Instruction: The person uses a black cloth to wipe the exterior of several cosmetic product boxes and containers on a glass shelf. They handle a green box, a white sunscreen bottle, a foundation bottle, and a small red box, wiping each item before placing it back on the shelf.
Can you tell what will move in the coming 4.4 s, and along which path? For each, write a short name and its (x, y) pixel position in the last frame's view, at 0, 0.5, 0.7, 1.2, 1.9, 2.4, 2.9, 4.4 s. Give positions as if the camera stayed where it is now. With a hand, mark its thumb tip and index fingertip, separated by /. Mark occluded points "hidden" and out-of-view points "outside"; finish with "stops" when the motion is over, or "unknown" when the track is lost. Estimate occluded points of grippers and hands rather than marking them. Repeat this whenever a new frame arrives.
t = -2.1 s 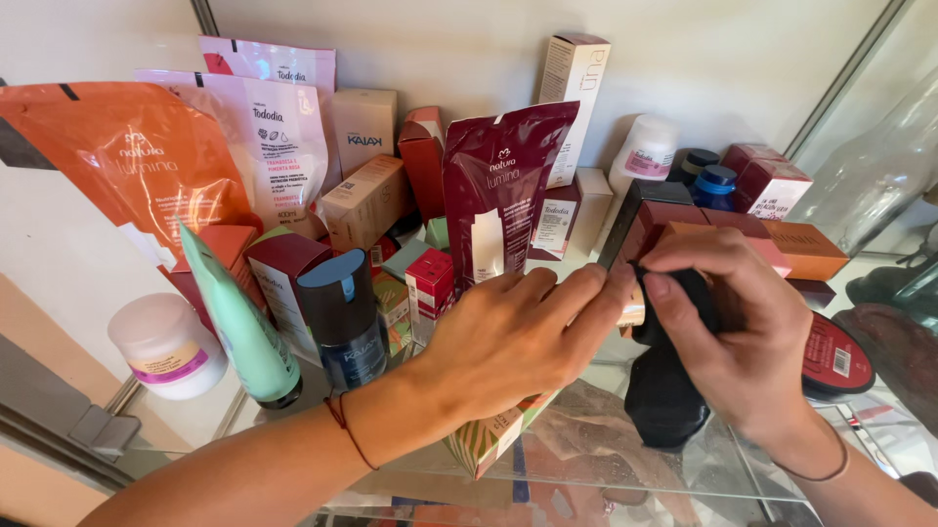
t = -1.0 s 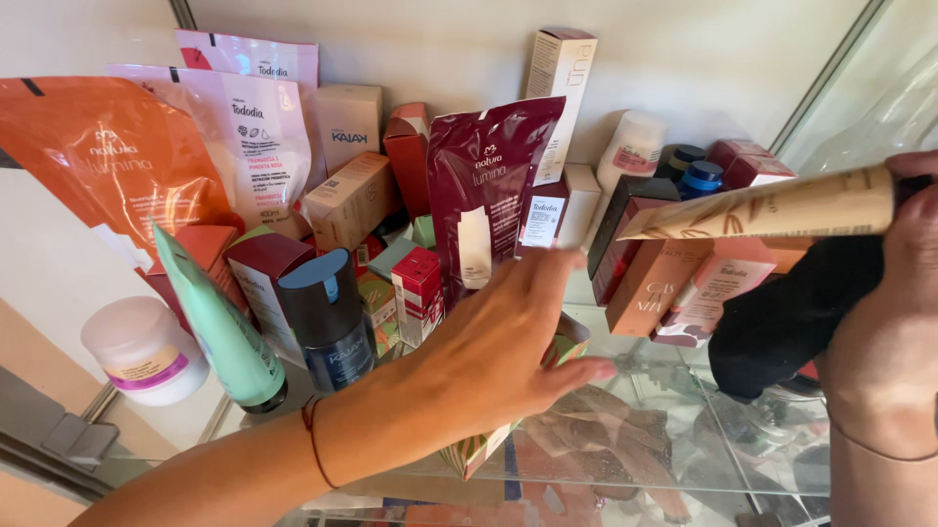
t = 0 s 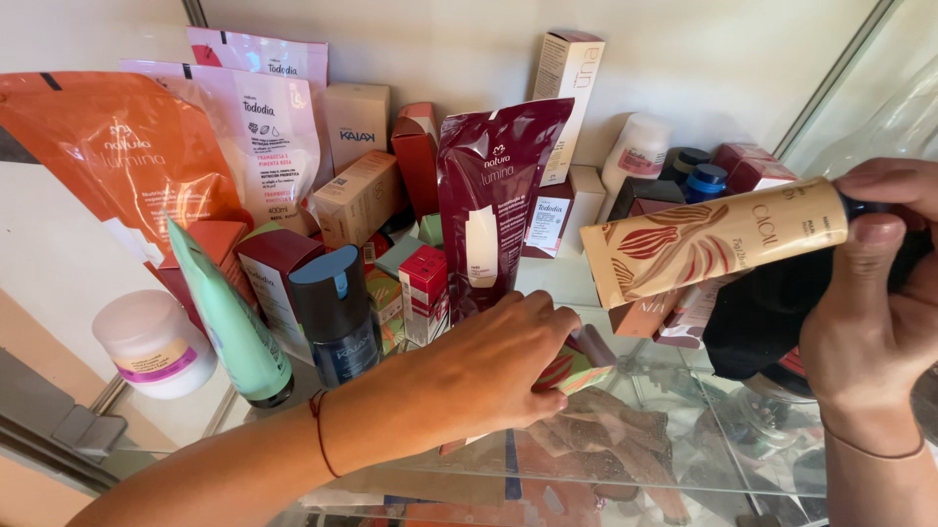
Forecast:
black cloth: (769, 319) (777, 309) (784, 315) (756, 296) (738, 310) (723, 322) (716, 335) (681, 339)
tan cream tube with black cap: (725, 239) (748, 231) (748, 245) (648, 267) (610, 277) (605, 275) hidden hidden
green patterned box: (564, 373) (593, 312) (592, 300) (588, 295) (584, 290) stops
left hand: (561, 412)/(564, 350) (599, 358)/(611, 254) (606, 343)/(614, 233) (606, 334)/(630, 233) (603, 334)/(603, 237) (602, 330)/(595, 223) (602, 330)/(597, 262) (620, 341)/(594, 232)
right hand: (891, 227)/(853, 204) (932, 240)/(890, 220) (930, 241)/(882, 214) (701, 281)/(723, 240) (668, 284)/(692, 223) (668, 267)/(679, 220) (679, 257)/(660, 259) (614, 326)/(618, 273)

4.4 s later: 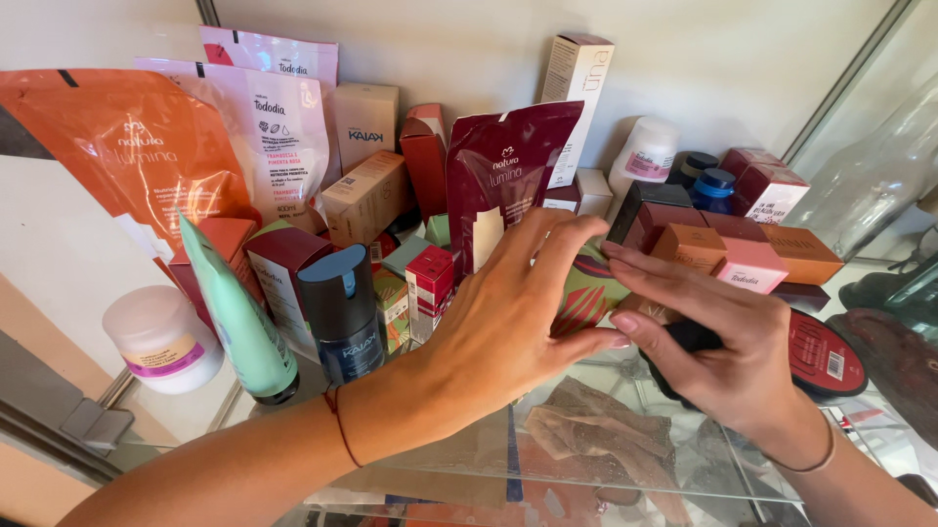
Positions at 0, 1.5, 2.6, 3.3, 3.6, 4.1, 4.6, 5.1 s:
black cloth: (686, 344) (697, 327) (608, 254) (623, 326) (616, 264) (621, 345) (561, 326) (539, 333)
green patterned box: (586, 300) (579, 304) (560, 329) (553, 329) (545, 337) (547, 335) (552, 331) (561, 319)
left hand: (624, 345)/(600, 236) (554, 243)/(582, 207) (565, 246)/(584, 264) (564, 233)/(573, 263) (546, 226)/(589, 272) (547, 227)/(591, 284) (545, 223)/(605, 270) (557, 236)/(622, 277)
right hand: (618, 330)/(623, 277) (708, 369)/(717, 384) (637, 362)/(583, 316) (636, 320)/(623, 284) (614, 362)/(576, 352) (645, 314)/(607, 299) (558, 428)/(532, 414) (565, 427)/(542, 404)

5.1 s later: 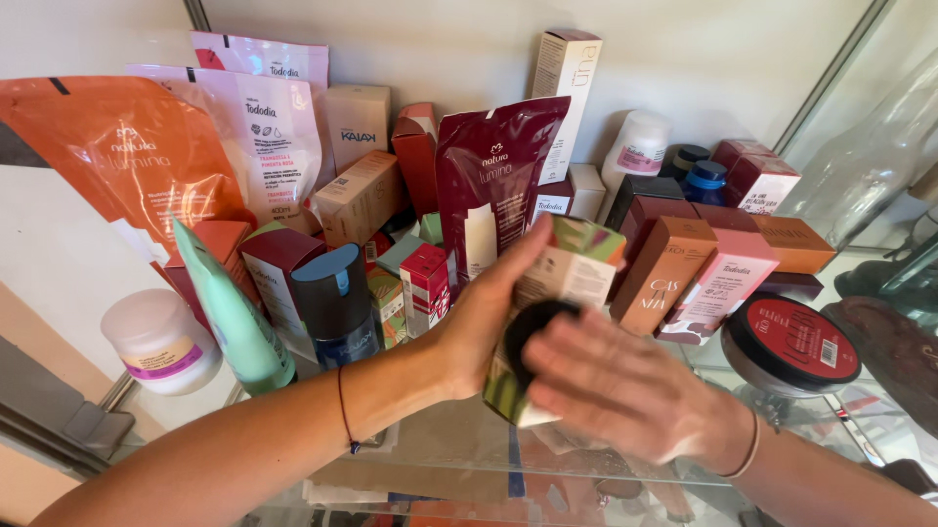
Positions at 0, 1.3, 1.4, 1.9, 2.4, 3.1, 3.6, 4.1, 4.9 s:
black cloth: (533, 329) (656, 323) (671, 320) (721, 364) (774, 404) (691, 205) (659, 231) (664, 220) (805, 214)
green patterned box: (554, 315) (569, 337) (562, 323) (596, 329) (603, 331) (618, 313) (609, 312) (605, 310) (597, 259)
beige sunscreen box: (585, 192) (585, 192) (585, 192) (585, 192) (585, 192) (585, 192) (557, 214) (558, 215) (750, 88)
left hand: (548, 233)/(614, 273) (570, 257)/(627, 284) (566, 255)/(620, 237) (636, 399)/(602, 236) (630, 391)/(599, 240) (607, 376)/(589, 280) (604, 374)/(587, 284) (603, 369)/(584, 275) (603, 316)/(567, 236)
right hand: (561, 422)/(537, 399) (717, 281)/(689, 255) (734, 277)/(714, 241) (637, 366)/(648, 311) (657, 337)/(630, 261) (617, 177)/(611, 159) (592, 225)/(599, 222) (589, 241)/(592, 198) (741, 84)/(833, 22)

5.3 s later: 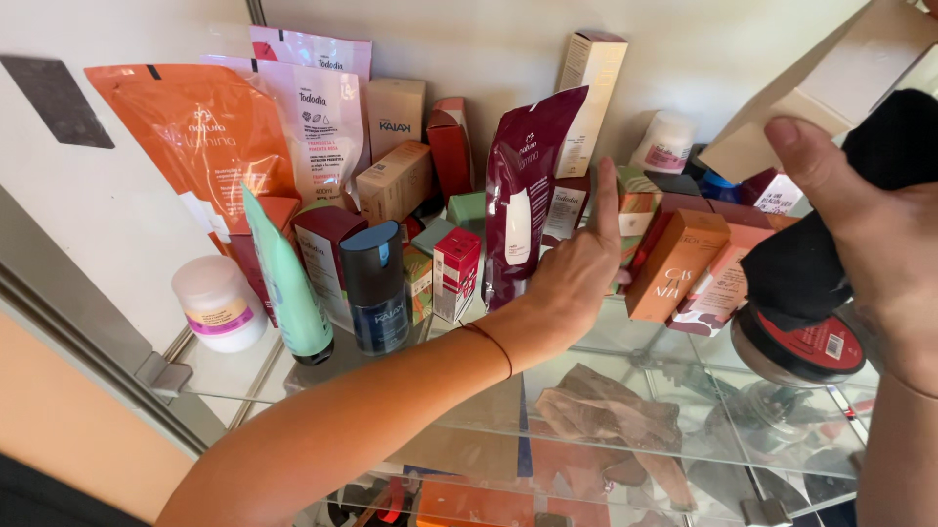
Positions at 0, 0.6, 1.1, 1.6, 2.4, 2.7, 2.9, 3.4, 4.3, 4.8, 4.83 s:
black cloth: (813, 249) (787, 261) (784, 260) (770, 274) (736, 347) (741, 358) (734, 362) (755, 356) (761, 355) (768, 386) (767, 386)
green patterned box: (630, 217) (624, 191) (612, 179) (620, 171) stops
beige sunscreen box: (813, 95) (798, 107) (793, 109) (733, 142) (610, 278) (603, 279) (605, 279) (603, 315) (612, 300) stops
maroon Lumina refill pouch: (523, 198) (521, 197) (521, 194) (533, 178) stops
left hand: (612, 288)/(613, 174) (585, 267)/(615, 181) (594, 272)/(615, 250) (631, 275)/(645, 202) (629, 340)/(600, 199) (625, 349)/(589, 198) (632, 351)/(595, 199) (626, 315)/(632, 298) (629, 340)/(606, 284) (631, 380)/(604, 292) (631, 379)/(603, 292)
right hand: (786, 123)/(824, 142) (772, 140)/(806, 109) (772, 147)/(838, 95) (734, 174)/(836, 80) (621, 313)/(591, 241) (617, 316)/(604, 254) (619, 321)/(608, 264) (637, 321)/(613, 288) (664, 332)/(672, 307) (648, 316)/(624, 315) (648, 319)/(626, 318)

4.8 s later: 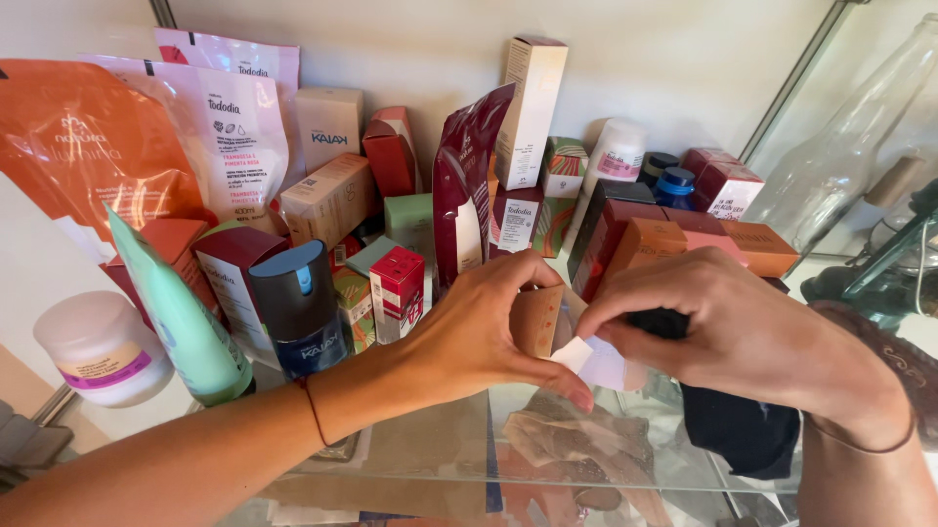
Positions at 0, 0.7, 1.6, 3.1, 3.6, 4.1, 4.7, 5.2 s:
black cloth: (733, 417) (728, 423) (717, 431) (723, 327) (701, 232) (531, 201) (527, 204) (503, 244)
beige sunscreen box: (560, 334) (557, 341) (535, 375) (507, 383) stops
white sunscreen bottle: hidden hidden hidden (604, 251) (552, 226) (569, 206) (563, 194) (545, 199)
left hand: (586, 415)/(552, 315) (583, 396)/(564, 322) (577, 354)/(585, 346) (535, 256)/(568, 239) (520, 237)/(558, 218) (527, 247)/(563, 214) (516, 241)/(548, 211) (496, 235)/(510, 215)
right hand: (600, 345)/(576, 345) (581, 377)/(557, 340) (577, 374)/(556, 366) (655, 233)/(652, 218) (675, 194)/(706, 157) (567, 265)/(505, 242) (553, 272)/(505, 247) (502, 314)/(471, 284)

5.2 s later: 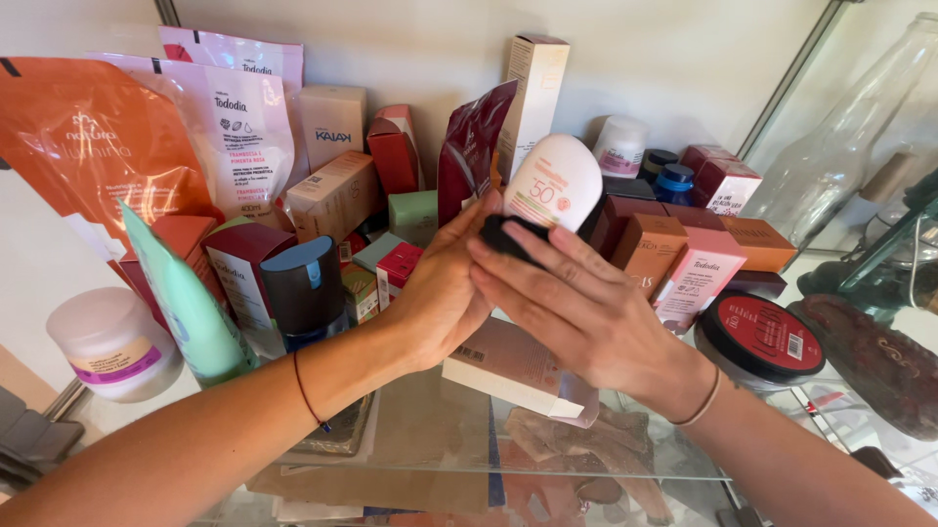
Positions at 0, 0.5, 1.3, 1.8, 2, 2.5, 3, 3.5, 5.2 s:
black cloth: (510, 237) (628, 252) (512, 231) (602, 301) (603, 260) (503, 272) (587, 285) (517, 293) (687, 238)
white sunscreen bottle: (550, 193) (548, 224) (556, 221) (535, 229) (536, 234) (531, 217) (531, 241) (528, 226) (537, 248)
left hand: (501, 229)/(515, 209) (507, 218)/(550, 213) (523, 244)/(574, 238) (491, 211)/(581, 238) (495, 210)/(575, 234) (488, 203)/(575, 233) (494, 197)/(561, 223) (483, 191)/(556, 223) (522, 227)/(563, 223)
right hand: (508, 305)/(479, 276) (655, 234)/(638, 188) (542, 282)/(489, 271) (604, 220)/(596, 181) (620, 230)/(607, 195) (517, 352)/(487, 328) (599, 289)/(580, 289) (518, 360)/(506, 350) (738, 241)/(675, 242)

